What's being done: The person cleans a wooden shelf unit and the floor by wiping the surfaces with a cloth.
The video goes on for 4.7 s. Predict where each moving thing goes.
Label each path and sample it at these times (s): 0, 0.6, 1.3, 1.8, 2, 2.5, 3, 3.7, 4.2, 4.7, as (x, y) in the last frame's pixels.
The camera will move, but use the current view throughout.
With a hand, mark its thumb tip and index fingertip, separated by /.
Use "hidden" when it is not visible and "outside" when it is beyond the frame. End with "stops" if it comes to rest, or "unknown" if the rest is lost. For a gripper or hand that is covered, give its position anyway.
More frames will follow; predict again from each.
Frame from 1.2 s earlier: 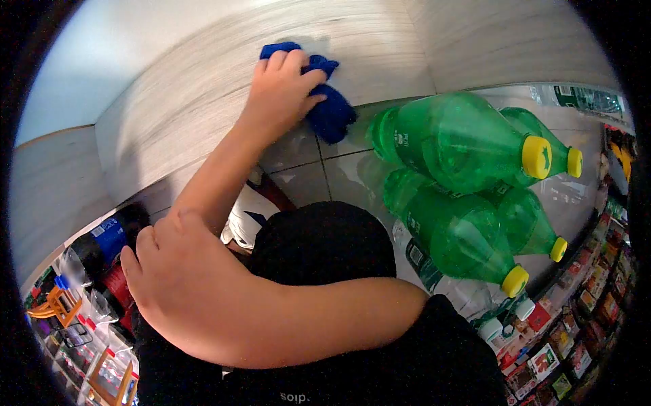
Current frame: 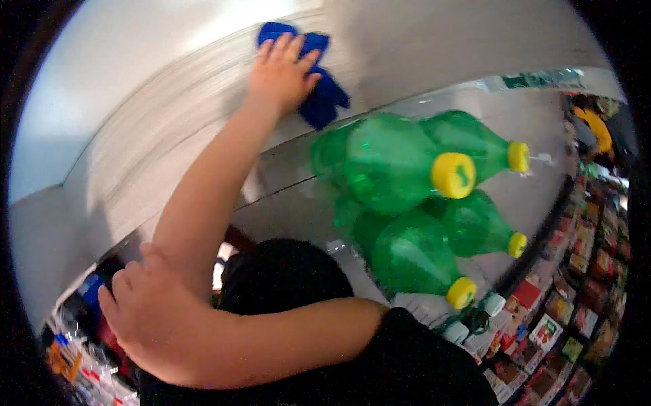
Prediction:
blue cleaning cloth: (310, 73) (320, 80) (325, 80) (300, 49) (298, 53) (234, 115) (248, 100) (303, 30) (320, 36) (307, 73)
left hand: (309, 72)/(307, 48) (314, 123)/(328, 111) (320, 114)/(338, 105) (300, 47)/(311, 31) (301, 52)/(308, 36) (244, 112)/(238, 95) (252, 68)/(246, 50) (300, 26)/(302, 9) (320, 42)/(319, 24) (331, 121)/(348, 109)
right hand: (128, 335)/(113, 290) (121, 314)/(127, 289) (116, 362)/(108, 336) (139, 390)/(99, 336) (134, 391)/(98, 341) (156, 386)/(133, 342) (151, 376)/(125, 327) (157, 382)/(108, 324) (155, 394)/(104, 333) outside/(118, 361)

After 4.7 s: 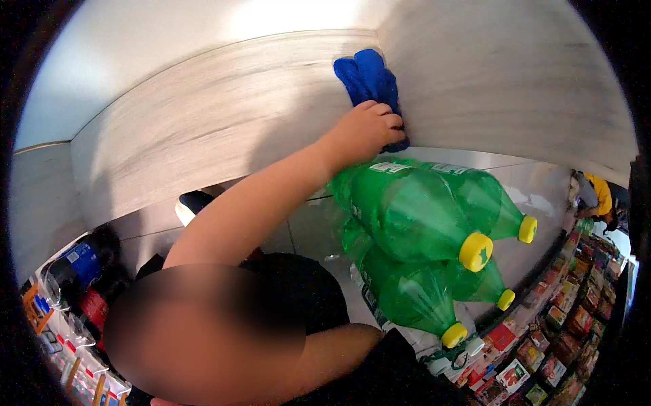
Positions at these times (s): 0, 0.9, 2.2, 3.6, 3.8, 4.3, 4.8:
blue cleaning cloth: (374, 89) (439, 124) (454, 115) (442, 91) (417, 110) (449, 55) (425, 104)
left hand: (384, 142)/(402, 136) (454, 149)/(442, 127) (459, 112)/(463, 93) (446, 97)/(444, 84) (436, 79)/(434, 69) (442, 57)/(445, 44) (425, 108)/(436, 97)
right hand: (169, 405)/(130, 351) (167, 386)/(139, 337) (177, 405)/(140, 361) outside/(138, 361) outside/(137, 363) outside/(149, 365) (179, 400)/(141, 365)

